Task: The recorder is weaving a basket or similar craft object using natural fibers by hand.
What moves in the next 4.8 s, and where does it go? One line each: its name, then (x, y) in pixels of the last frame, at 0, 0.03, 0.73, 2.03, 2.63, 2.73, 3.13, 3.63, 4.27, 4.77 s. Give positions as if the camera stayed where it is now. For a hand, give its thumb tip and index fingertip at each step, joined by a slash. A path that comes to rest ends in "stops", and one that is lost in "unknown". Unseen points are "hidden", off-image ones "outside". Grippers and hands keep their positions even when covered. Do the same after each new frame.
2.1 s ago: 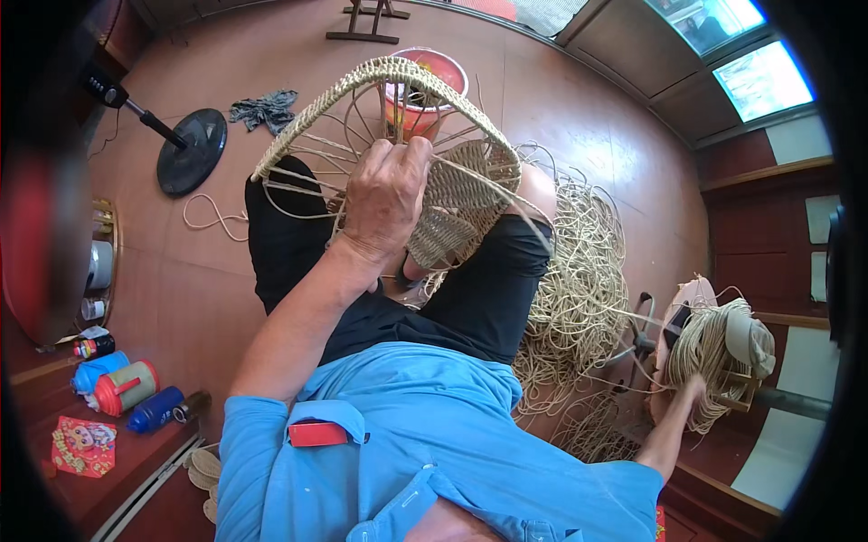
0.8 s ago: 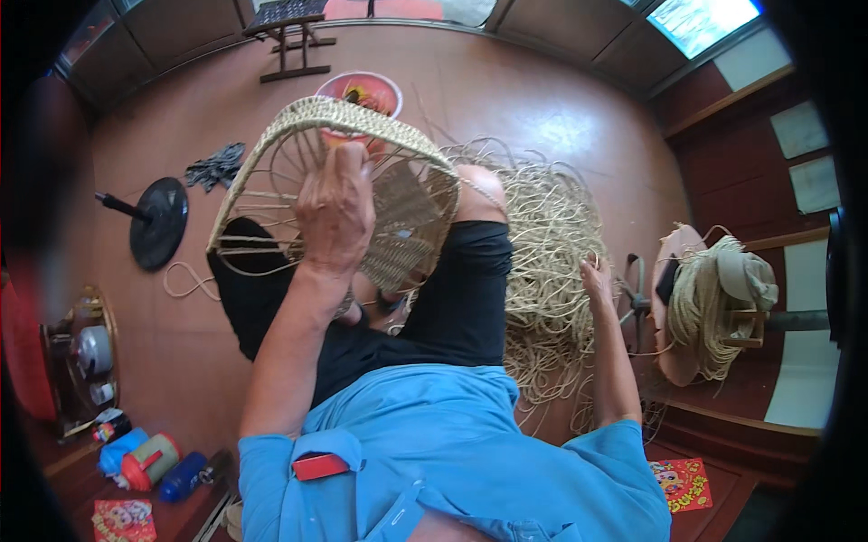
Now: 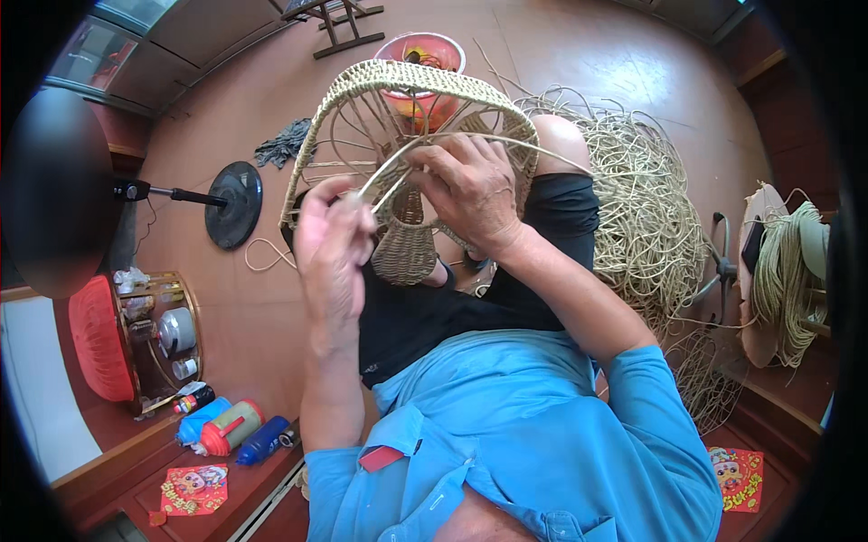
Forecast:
long fiber weaving cord: (391, 165) (377, 174) (361, 333) (368, 280) (444, 149) (450, 149) (403, 168) (412, 198) (431, 165) (283, 228)
left hand: (343, 195)/(342, 179) (323, 207)/(323, 190) (229, 410)/(225, 414) (330, 302)/(322, 285) (428, 144)/(422, 124) (428, 138)/(419, 120) (362, 181)/(353, 171) (338, 71)/(340, 63) (387, 140)/(373, 134) (220, 284)/(203, 276)
right hand: (421, 173)/(415, 158) (419, 174)/(414, 159) (436, 161)/(434, 153) (437, 158)/(438, 149) (438, 168)/(436, 155) (438, 168)/(436, 154) (437, 180)/(427, 160) (422, 203)/(400, 157) (423, 192)/(403, 152) (389, 187)/(387, 179)

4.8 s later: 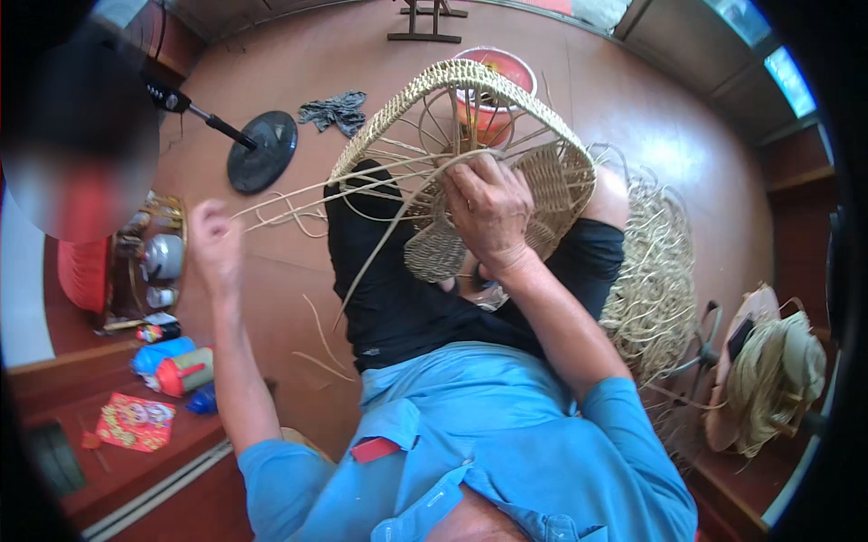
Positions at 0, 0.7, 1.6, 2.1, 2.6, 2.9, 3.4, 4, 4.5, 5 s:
long fiber weaving cord: (325, 186) (435, 301) (440, 283) (300, 247) (423, 168) (249, 211) (283, 338) (544, 148) (431, 314) (341, 312)
left hand: (235, 221)/(221, 207) (362, 175)/(359, 156) (324, 176)/(323, 177) (172, 325)/(168, 327) (410, 184)/(402, 178) (215, 264)/(215, 266) (276, 320)/(274, 323) (535, 230)/(534, 213) (280, 245)/(275, 251) (186, 281)/(183, 283)
right hand: (446, 182)/(448, 174) (439, 172)/(445, 166) (431, 171)/(438, 168) (435, 166)/(441, 125) (442, 165)/(444, 115) (438, 156)/(413, 100) (422, 154)/(395, 92) (620, 157)/(616, 118) (776, 322)/(770, 317) (699, 332)/(704, 323)

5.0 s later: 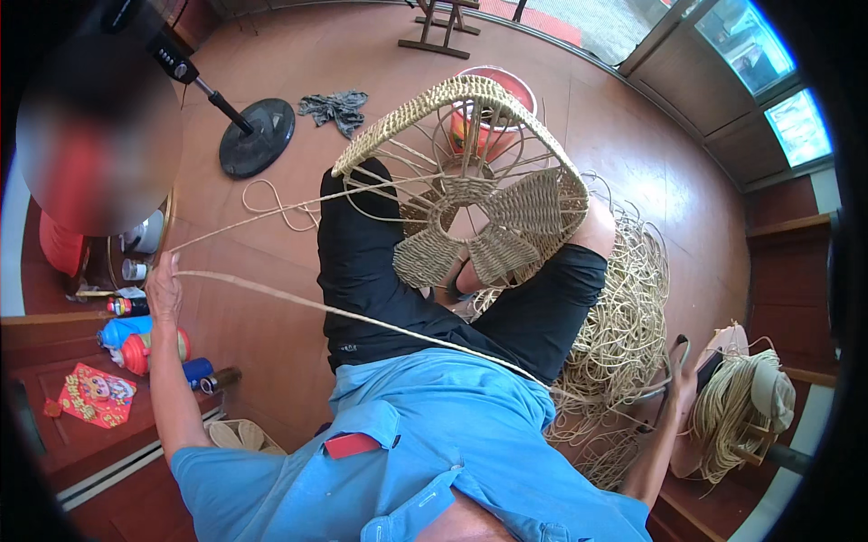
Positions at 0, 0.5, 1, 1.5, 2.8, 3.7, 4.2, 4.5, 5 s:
long fiber weaving cord: (325, 308) (270, 218) (252, 230) (402, 342) (460, 351) (450, 349) (597, 205) (632, 243) (512, 270)
left hand: (178, 257)/(175, 258) (142, 272)/(142, 273) (118, 307)/(114, 309) (262, 249)/(258, 242) (461, 168)/(460, 160) (458, 185)/(464, 167) (491, 190)/(504, 176) (496, 188)/(506, 178) (494, 178)/(495, 174)
right hand: (676, 365)/(682, 357) (440, 192)/(440, 182) (419, 179)/(434, 167) (424, 167)/(433, 126) (536, 143)/(549, 121) (487, 171)/(512, 118) (706, 265)/(710, 245) (758, 370)/(757, 368) (521, 195)/(522, 178)

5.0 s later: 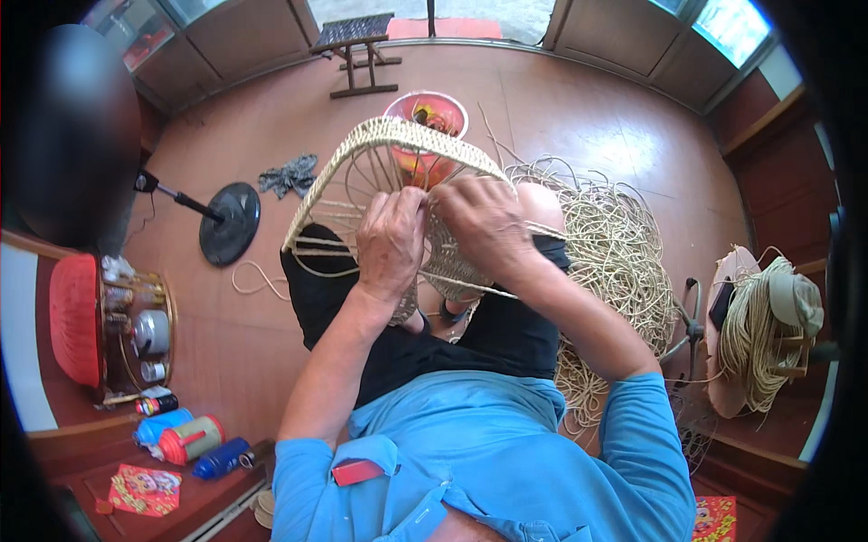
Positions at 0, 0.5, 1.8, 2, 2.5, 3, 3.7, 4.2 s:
long fiber weaving cord: (468, 285) (530, 190) (386, 211) (343, 239) (281, 299) (384, 370) (355, 374) (445, 255)
left hand: (424, 205)/(422, 201) (428, 202)/(422, 198) (352, 226)/(348, 211) (250, 272)/(254, 258) (112, 447)/(123, 446) (189, 386)/(186, 381) (177, 412)/(176, 413) (359, 339)/(369, 324)
right hand: (454, 211)/(450, 195) (694, 206)/(695, 188) (427, 221)/(424, 202) (412, 220)/(414, 211) (408, 223)/(407, 214) (431, 210)/(434, 201) (427, 201)/(443, 198) (429, 203)/(445, 194)

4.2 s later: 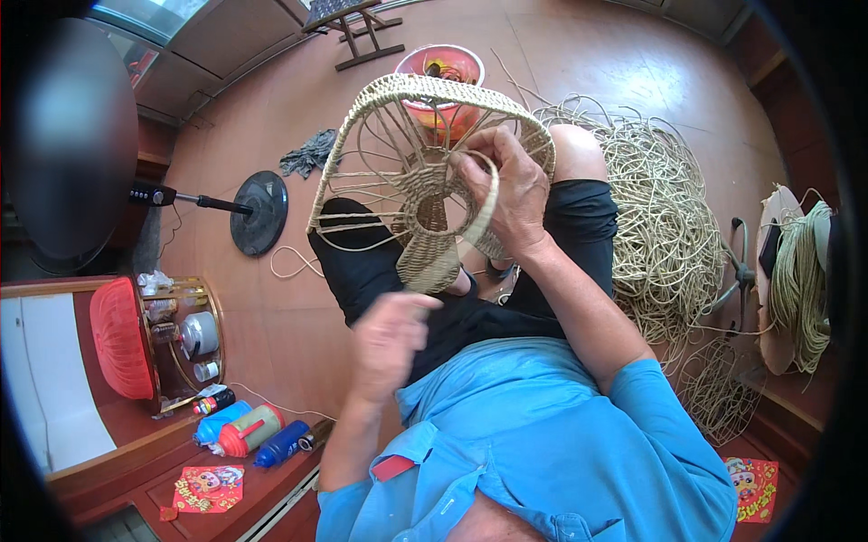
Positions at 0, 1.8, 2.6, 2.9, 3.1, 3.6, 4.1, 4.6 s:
long fiber weaving cord: (486, 210) (502, 248) (439, 222) (441, 221) (446, 205) (452, 202) (457, 196) (327, 218)
left hand: (403, 312)/(412, 294) (424, 157)/(413, 141) (361, 92)/(364, 83) (383, 104)/(380, 101) (407, 143)/(392, 137) (383, 162)/(367, 149) (397, 160)/(381, 155) (201, 288)/(207, 285)
right hand: (459, 156)/(476, 144) (450, 169)/(455, 158) (439, 208)/(418, 159) (440, 207)/(423, 156) (437, 202)/(423, 159) (444, 197)/(426, 158) (440, 194)/(426, 164) (408, 185)/(409, 178)

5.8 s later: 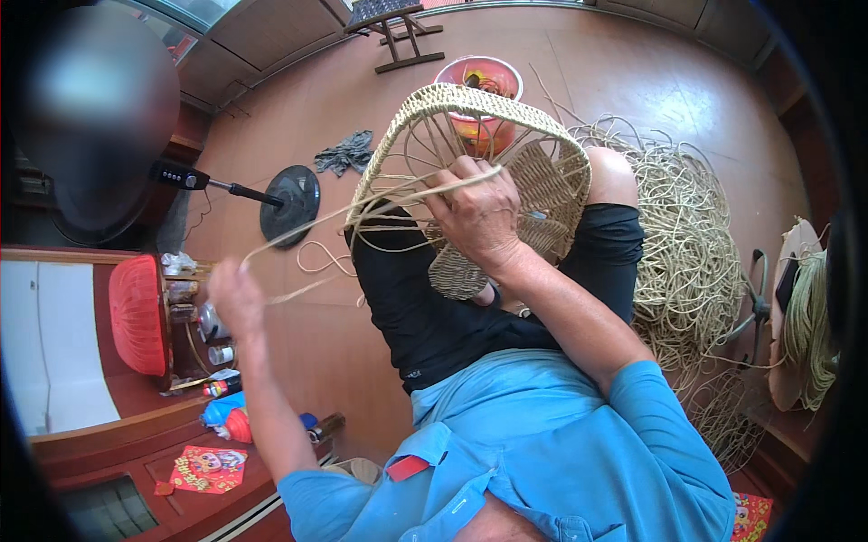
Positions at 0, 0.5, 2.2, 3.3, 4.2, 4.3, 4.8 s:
long fiber weaving cord: (332, 217) (312, 309) (605, 249) (362, 329) (408, 326) (333, 339) (417, 158)
left hand: (243, 269)/(240, 274) (193, 464)/(198, 476) (443, 259)/(433, 254) (238, 329)/(239, 325) (269, 338)/(267, 336) (314, 317)/(314, 312) (401, 247)/(401, 237)
right hand: (428, 193)/(438, 186) (424, 184)/(397, 140) (820, 257)/(816, 250) (436, 200)/(439, 196) (419, 191)/(390, 131) (419, 184)/(389, 123) (441, 174)/(433, 139)

